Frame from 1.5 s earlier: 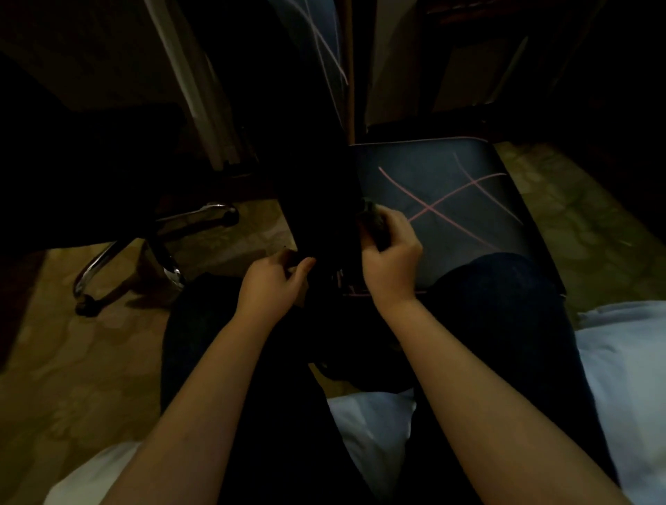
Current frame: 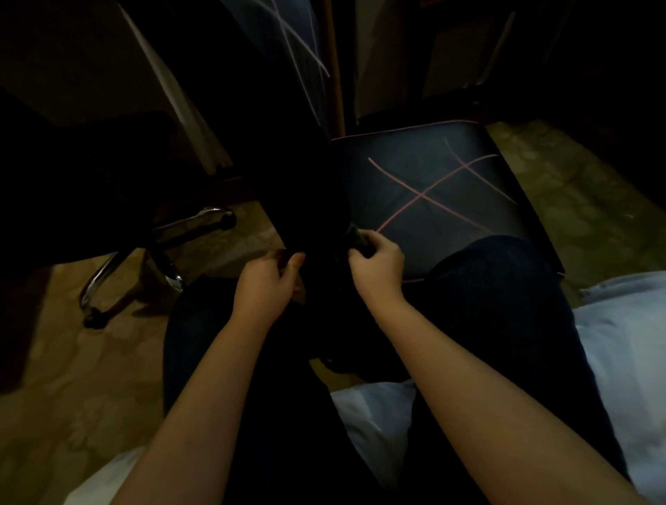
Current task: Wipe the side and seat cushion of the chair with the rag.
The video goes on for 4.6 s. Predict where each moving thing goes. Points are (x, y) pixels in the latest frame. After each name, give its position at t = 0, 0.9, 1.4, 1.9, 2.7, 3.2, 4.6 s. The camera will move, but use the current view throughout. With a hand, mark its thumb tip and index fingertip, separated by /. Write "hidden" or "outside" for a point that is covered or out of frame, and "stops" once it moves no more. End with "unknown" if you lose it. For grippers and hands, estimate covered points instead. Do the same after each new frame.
dark green rag: (359, 242) (340, 269) (332, 279) (332, 277) (327, 284) (320, 285) (318, 302)
left hand: (295, 254)/(296, 256) (295, 257)/(296, 253) (294, 257)/(300, 255) (293, 261)/(298, 249) (276, 278)/(289, 247) (279, 278)/(281, 241) (279, 276)/(282, 247)
right hand: (351, 252)/(343, 237) (327, 274)/(326, 265) (325, 285)/(328, 270) (332, 275)/(330, 266) (319, 289)/(323, 267) (317, 296)/(319, 272) (320, 314)/(318, 298)

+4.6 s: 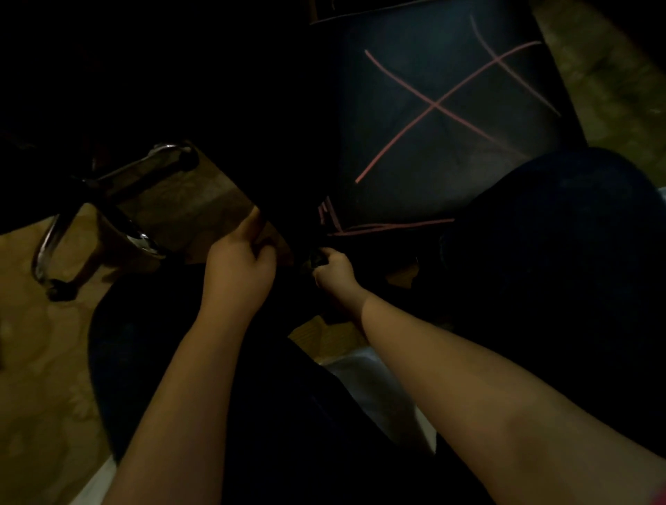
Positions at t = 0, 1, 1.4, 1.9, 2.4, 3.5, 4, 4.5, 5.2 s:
dark green rag: (316, 259) (323, 239) (318, 247) (316, 248) (333, 239) (343, 251) (344, 238) (343, 235) (334, 195)
left hand: (263, 242)/(261, 200) (267, 245)/(269, 207) (267, 243)/(276, 211) (263, 243)/(275, 209) (278, 245)/(289, 222) (294, 262)/(302, 229) (287, 251)/(292, 215) (280, 249)/(289, 207) (279, 240)/(284, 198)
right hand: (321, 274)/(314, 253) (322, 249)/(319, 217) (315, 264)/(316, 226) (319, 268)/(311, 226) (333, 252)/(326, 223) (343, 263)/(336, 261) (341, 240)/(328, 220) (338, 234)/(325, 212) (332, 195)/(309, 160)

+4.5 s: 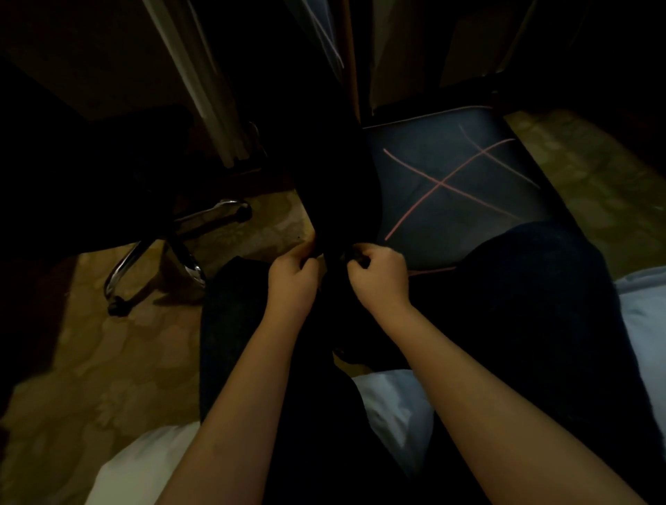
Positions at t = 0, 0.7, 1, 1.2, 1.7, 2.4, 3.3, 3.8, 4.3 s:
dark green rag: (356, 258) (351, 224) (358, 250) (347, 206) (335, 183) (307, 137) (332, 105) (309, 107) outside
left hand: (312, 261)/(322, 235) (312, 255)/(319, 229) (308, 256)/(317, 229) (297, 232)/(305, 198) (294, 199)/(287, 159) (259, 136)/(268, 119) outside outside outside
right hand: (352, 256)/(345, 242) (349, 223)/(338, 202) (352, 253)/(345, 240) (342, 203)/(330, 186) (333, 180)/(319, 169) (321, 138)/(301, 102) (319, 96)/(300, 44) (327, 151)/(296, 114) (251, 15)/outside

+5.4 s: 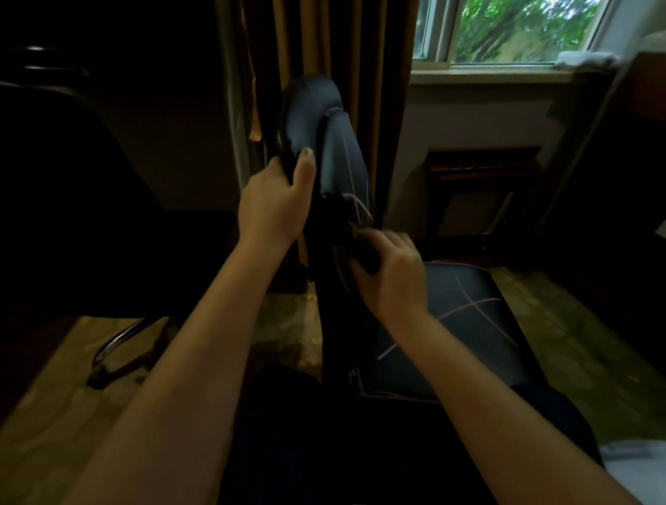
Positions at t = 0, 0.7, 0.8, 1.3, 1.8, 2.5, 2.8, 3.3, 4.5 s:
dark green rag: (357, 250) (341, 217) (341, 224) (338, 218) (347, 231) (344, 230) (377, 300) (373, 298) (360, 245)
right hand: (348, 253)/(354, 233) (336, 223)/(342, 207) (339, 236)/(345, 221) (334, 228)/(343, 210) (340, 237)/(344, 221) (337, 243)/(344, 228) (374, 302)/(377, 297) (373, 304)/(375, 300) (354, 251)/(348, 225)

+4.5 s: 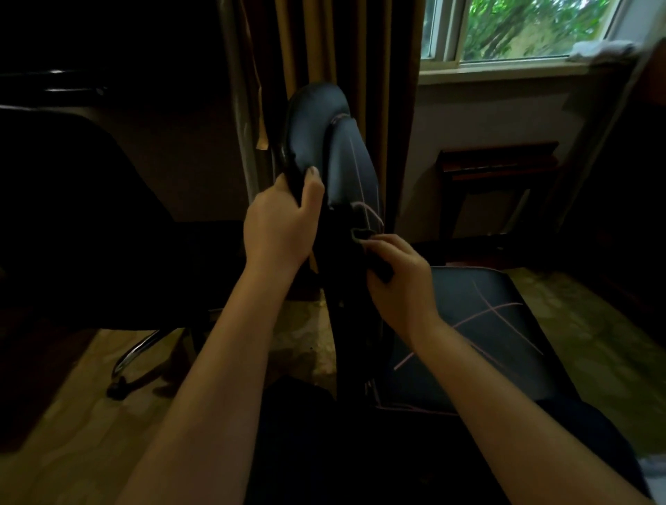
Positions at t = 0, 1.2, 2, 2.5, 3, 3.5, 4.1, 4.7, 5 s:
dark green rag: (371, 255) (384, 304) (374, 272) (395, 320) (386, 380) (401, 397) (396, 406) (392, 397) (386, 386)
left hand: (309, 165)/(313, 199) (338, 252)/(324, 263) (333, 255)/(324, 266) (341, 272)/(328, 267) (345, 315)/(331, 305) (372, 396)/(362, 398) (390, 422)/(396, 402) (377, 404)/(379, 392) (375, 393)/(375, 371)
right hand: (365, 261)/(358, 235) (381, 311)/(383, 274) (371, 278)/(373, 266) (387, 320)/(388, 306) (386, 384)/(390, 382) (404, 401)/(406, 388) (405, 397)/(403, 397) (407, 384)/(409, 382) (393, 397)/(396, 394)

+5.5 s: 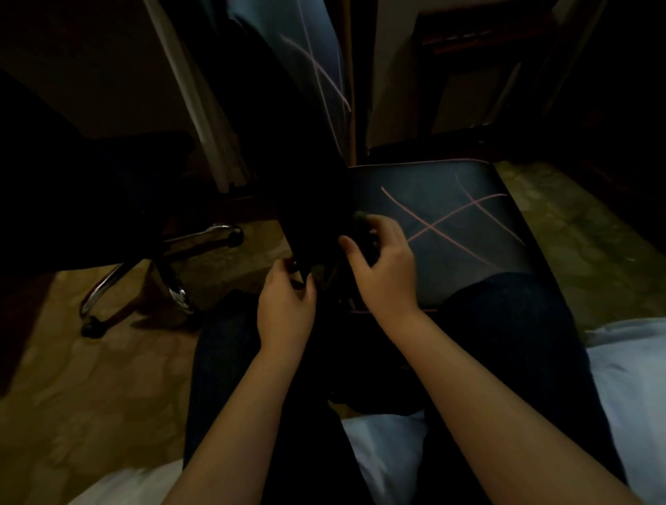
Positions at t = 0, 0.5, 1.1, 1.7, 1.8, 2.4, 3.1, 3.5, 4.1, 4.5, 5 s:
dark green rag: (359, 239) (362, 275) (362, 273) (377, 248) (372, 263) (372, 266) (344, 151) (352, 163) (344, 153) (278, 33) outside
left hand: (311, 274)/(296, 258) (313, 271)/(301, 262) (309, 272)/(299, 260) (295, 283)/(302, 266) (296, 282)/(302, 265) (305, 275)/(311, 288) (306, 142)/(288, 146) (298, 105)/(280, 147) outside/(189, 16) stops
right hand: (347, 236)/(358, 221) (349, 273)/(356, 272) (351, 274)/(359, 269) (363, 248)/(367, 239) (361, 258)/(368, 244) (361, 274)/(361, 259) (344, 198)/(343, 152) (354, 186)/(335, 166) (340, 169)/(321, 166) (273, 57)/(261, 23) (248, 12)/outside

